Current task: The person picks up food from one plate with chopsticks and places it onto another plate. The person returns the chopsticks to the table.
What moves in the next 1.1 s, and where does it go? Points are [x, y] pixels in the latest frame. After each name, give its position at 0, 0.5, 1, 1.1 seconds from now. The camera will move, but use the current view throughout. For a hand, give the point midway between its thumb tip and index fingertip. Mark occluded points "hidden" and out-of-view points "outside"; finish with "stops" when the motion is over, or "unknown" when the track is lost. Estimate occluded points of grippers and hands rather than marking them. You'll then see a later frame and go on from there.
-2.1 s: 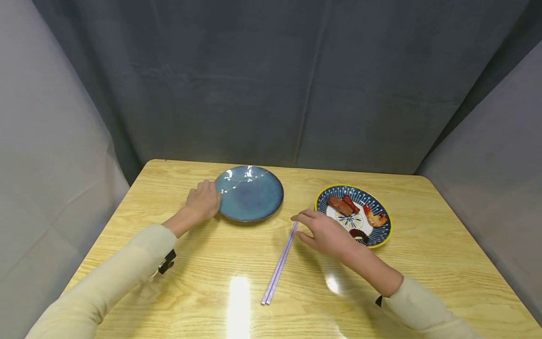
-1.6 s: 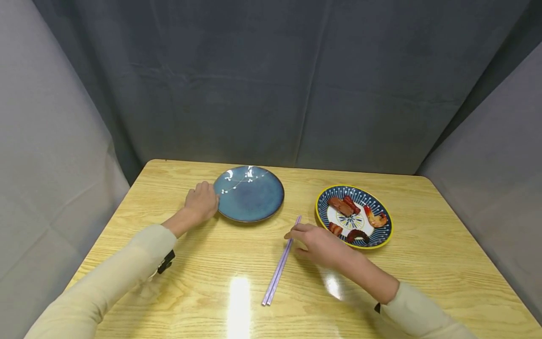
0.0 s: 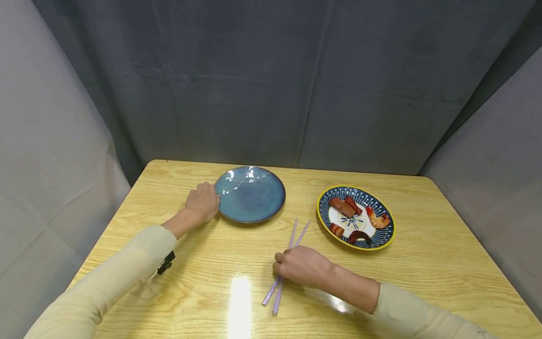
pair of purple chopsticks: [286, 264] [290, 262] [303, 248] [309, 239]
right hand: [291, 267] [292, 264] [306, 236] [308, 232]

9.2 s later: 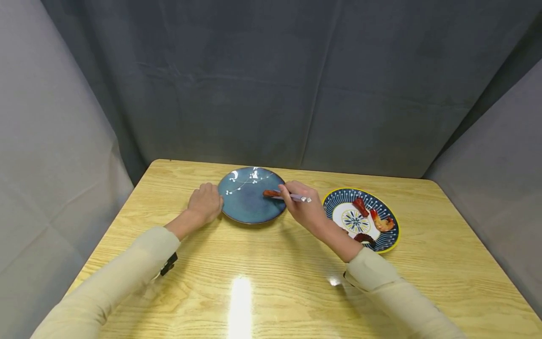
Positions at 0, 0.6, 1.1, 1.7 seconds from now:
pair of purple chopsticks: hidden [290, 199] [296, 198] [313, 196]

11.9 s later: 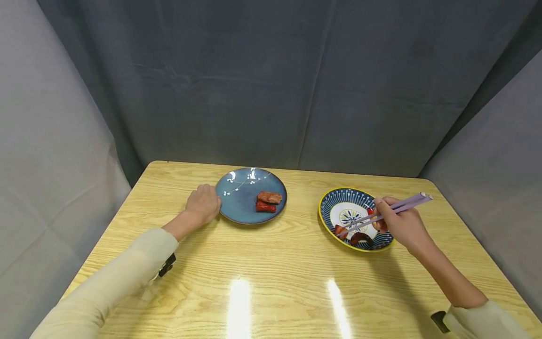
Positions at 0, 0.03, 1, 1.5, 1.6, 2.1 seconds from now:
pair of purple chopsticks: [385, 213] [385, 213] [378, 203] [360, 197] [357, 197] hidden
striped pork belly piece: [340, 232] [340, 232] [331, 218] [313, 212] [311, 213] hidden
right hand: [380, 206] [381, 206] [374, 194] [358, 189] [355, 189] unknown

